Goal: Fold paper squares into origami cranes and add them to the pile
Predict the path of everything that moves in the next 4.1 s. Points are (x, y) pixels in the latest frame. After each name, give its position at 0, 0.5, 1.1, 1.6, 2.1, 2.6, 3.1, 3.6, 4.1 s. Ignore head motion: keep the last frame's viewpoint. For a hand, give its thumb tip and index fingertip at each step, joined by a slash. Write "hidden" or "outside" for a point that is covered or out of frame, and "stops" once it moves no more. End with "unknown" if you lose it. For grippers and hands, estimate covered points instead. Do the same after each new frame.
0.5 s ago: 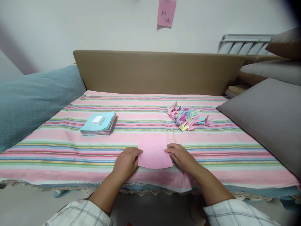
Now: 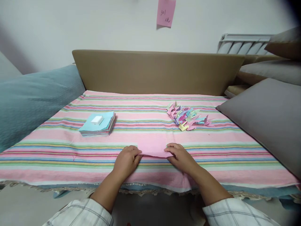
left hand: (141, 154)/(142, 153) (141, 150)/(136, 155) (141, 150)/(137, 152) (155, 167)/(158, 158) (155, 171)/(158, 159) (155, 172)/(158, 159) (152, 173)/(156, 161) (142, 164)/(145, 155) (139, 152)/(137, 145)
right hand: (169, 156)/(164, 151) (165, 148)/(168, 153) (165, 148)/(168, 151) (165, 148)/(164, 143) (161, 156)/(154, 151) (164, 155)/(161, 152) (169, 153)/(166, 153) (168, 154)/(165, 153) (167, 151)/(166, 145)

